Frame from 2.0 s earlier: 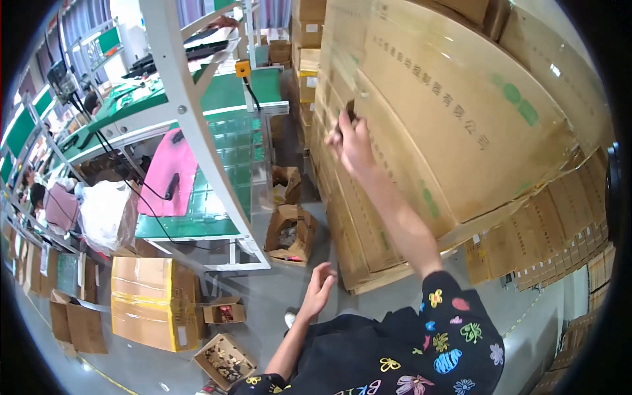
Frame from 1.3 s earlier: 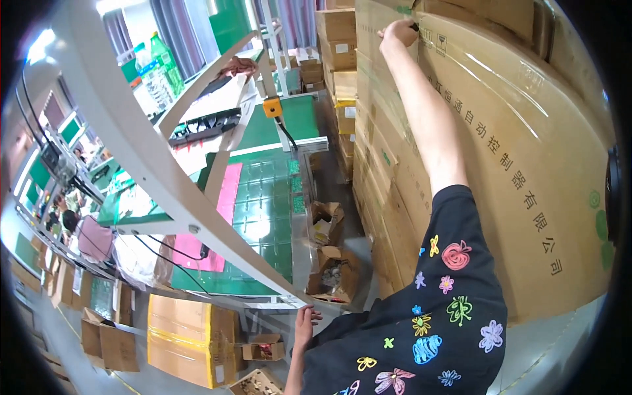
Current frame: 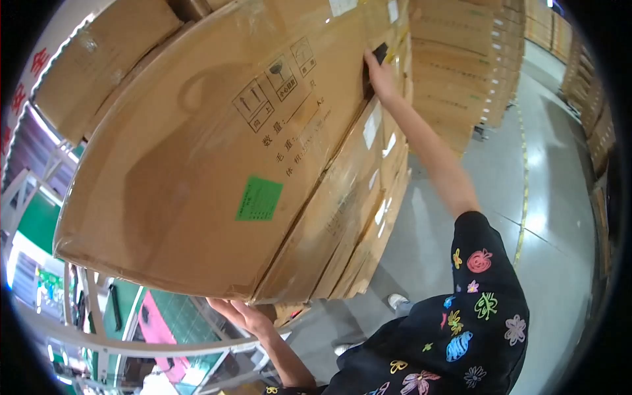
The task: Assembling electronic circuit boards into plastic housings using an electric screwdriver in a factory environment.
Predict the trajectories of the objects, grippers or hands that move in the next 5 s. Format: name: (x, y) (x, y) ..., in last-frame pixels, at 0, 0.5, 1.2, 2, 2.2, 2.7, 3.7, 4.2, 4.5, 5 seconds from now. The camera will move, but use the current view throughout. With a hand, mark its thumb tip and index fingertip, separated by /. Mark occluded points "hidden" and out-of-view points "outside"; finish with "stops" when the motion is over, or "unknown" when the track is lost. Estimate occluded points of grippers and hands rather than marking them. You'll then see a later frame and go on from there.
small dark box cutter: (379, 54) (411, 116) (480, 147) hidden hidden hidden outside outside outside outside
large cardboard box with green sticker: (227, 148) (234, 174) (268, 238) (324, 264) (319, 290) (231, 394) outside stops
left hand: (228, 298)/(204, 286) (181, 343)/(171, 324) outside outside outside outside outside outside outside unknown
right hand: (365, 54)/(363, 63) (398, 111)/(386, 104) (476, 139)/(460, 131) (320, 224)/(304, 220) (286, 247)/(270, 239) (183, 366)/(175, 354) outside outside outside outside

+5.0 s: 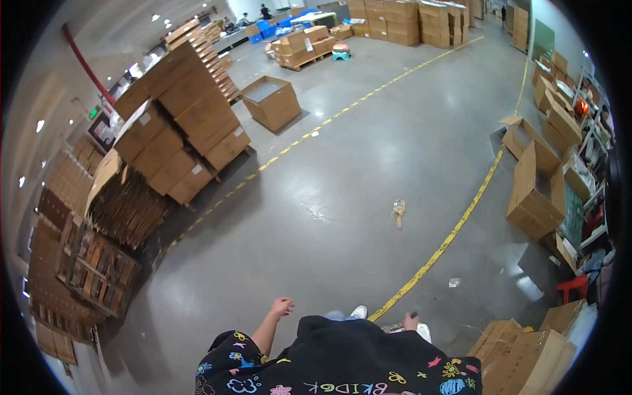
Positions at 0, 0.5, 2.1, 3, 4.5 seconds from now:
small dark box cutter: (414, 315) (446, 298) (546, 369) (555, 354) (494, 344)
large cardboard box with green sticker: (533, 367) (533, 367) (533, 367) (533, 367) outside
left hand: (292, 301)/(293, 301) (361, 241)/(360, 244) (551, 268)/(549, 269) unknown
right hand: (405, 312)/(402, 318) (444, 299)/(438, 303) (548, 365)/(541, 371) (555, 351)/(553, 354) (495, 352)/(490, 345)

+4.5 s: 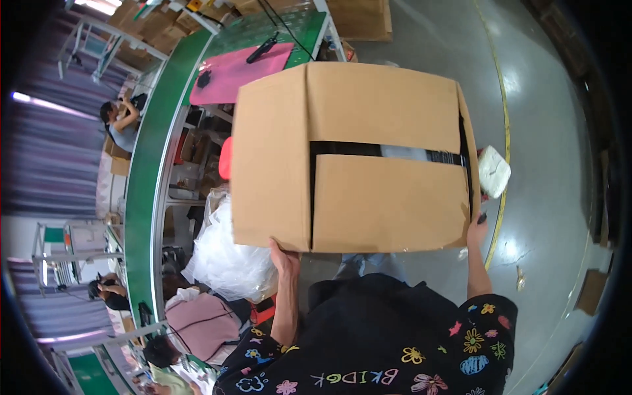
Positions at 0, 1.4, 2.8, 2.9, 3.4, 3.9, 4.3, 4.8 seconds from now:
small dark box cutter: (482, 218) (396, 268) (395, 269) (396, 274) (393, 270) (395, 264) (388, 262) (401, 263)
large cardboard box with green sticker: (365, 158) (349, 192) (369, 173) (371, 176) (371, 166) (381, 163) (380, 179) (387, 169)
left hand: (269, 239)/(278, 228) (274, 281)/(281, 281) (313, 148)/(323, 128) (314, 147)/(333, 131) (325, 99)/(314, 78) (334, 78)/(319, 52) (325, 103)/(329, 84) (312, 167)/(314, 142)
right hand: (478, 211)/(478, 216) (374, 278)/(388, 286) (389, 263)/(397, 259) (392, 267)/(397, 265) (393, 264)/(397, 266) (389, 260)/(401, 267) (379, 261)/(395, 274) (394, 258)/(402, 266)

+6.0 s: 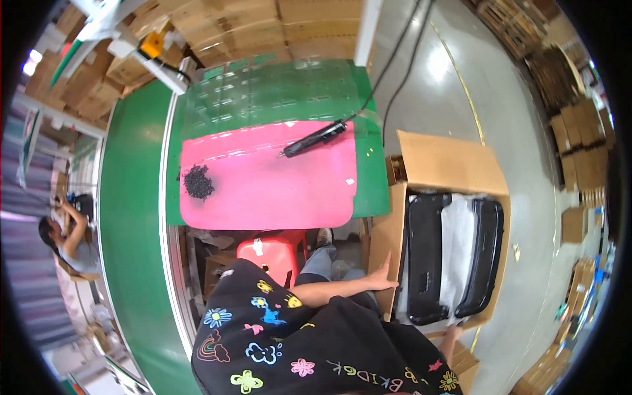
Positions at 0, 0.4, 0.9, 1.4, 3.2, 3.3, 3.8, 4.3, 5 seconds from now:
small dark box cutter: hidden (386, 225) (184, 213) (178, 211) stops
large cardboard box with green sticker: (444, 247) (274, 197) stops
black plastic housing: (425, 257) (425, 257) (425, 257) (425, 257) (425, 257) (428, 255) (460, 244) (497, 228) (304, 194)
red plastic stool: (269, 258) (269, 258) (269, 258) (274, 284) hidden hidden hidden hidden hidden
left hand: (395, 278)/(384, 244) (366, 236)/(370, 224) (188, 221)/(188, 220) (257, 271)/(239, 270) (256, 282)/(256, 279) (283, 277)/(286, 272) (304, 266)/(307, 256) (258, 191)/(266, 184) (248, 178)/(247, 174)
right hand: (459, 318)/(462, 316) (374, 222)/(367, 200) (295, 207)/(290, 182) (314, 202)/(308, 195) (409, 202)/(420, 195) (445, 200)/(457, 191) (460, 244)/(465, 246) (520, 253)/(528, 250) (279, 164)/(280, 156)

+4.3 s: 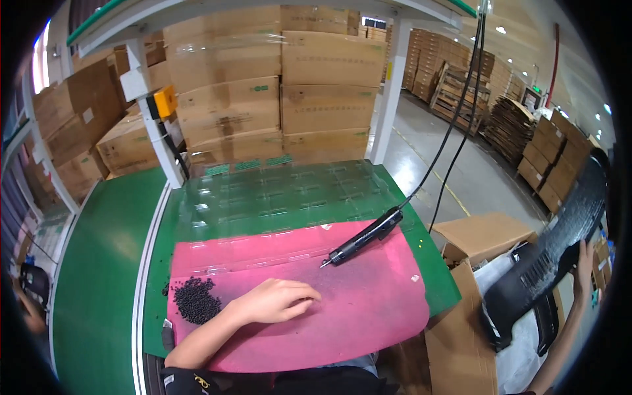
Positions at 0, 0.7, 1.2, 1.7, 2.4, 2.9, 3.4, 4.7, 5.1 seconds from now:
black plastic housing: (548, 252) (348, 314) (348, 309) (343, 315) stops
green circuit board: (278, 160) (278, 160) (286, 160) (258, 185) (317, 282) (322, 294) (327, 296) (326, 302) (326, 302)
black electric screwdriver: (364, 237) (364, 237) (364, 237) (364, 237) (364, 237) (364, 237) (364, 237) (355, 217) (344, 213)
left hand: (307, 309)/(317, 299) (281, 297)/(279, 291) (283, 285)/(280, 278) (271, 265)/(234, 226) (301, 289)/(302, 266) (304, 319)/(305, 293) (306, 321)/(306, 292) (208, 292)/(206, 280) (213, 273)/(207, 265)
right hand: (579, 243)/(580, 240) (340, 265)/(339, 255) (292, 170)/(292, 163) (285, 227)/(267, 192) (348, 298)/(342, 265) (351, 307)/(343, 283) (351, 310)/(344, 283) (354, 207)/(383, 181) (338, 199)/(338, 195)

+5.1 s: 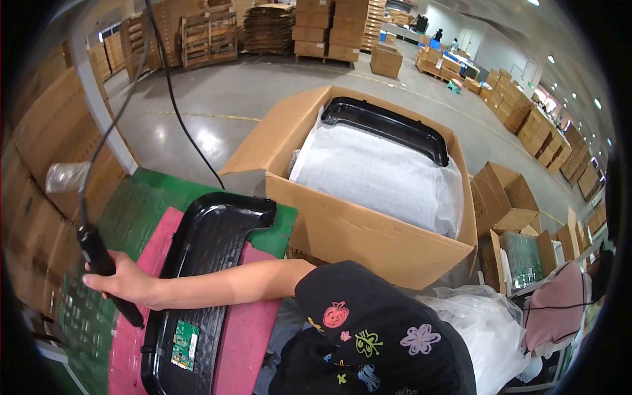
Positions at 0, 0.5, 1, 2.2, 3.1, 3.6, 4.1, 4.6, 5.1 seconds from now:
green circuit board: (185, 345) (185, 345) (185, 345) (182, 345) (184, 343) (181, 345) (168, 345) (168, 345) (178, 345)
black electric screwdriver: (109, 275) (130, 289) (89, 329) (105, 326) (100, 337) (109, 337) (118, 350) (124, 350) (111, 331)
left hand: outside (144, 361)/(141, 358) (157, 357)/(152, 352) (171, 369)/(166, 356) (178, 373)/(176, 355) (175, 365)/(172, 353) (176, 360)/(168, 354) (179, 362)/(170, 357) (180, 369)/(173, 356)
right hand: (86, 278)/(89, 269) (111, 301)/(106, 293) (126, 308)/(115, 292) (120, 279)/(118, 276) (120, 307)/(123, 296) (122, 291)/(116, 286) (129, 317)/(127, 307) (147, 336)/(134, 315) (134, 306)/(130, 292)

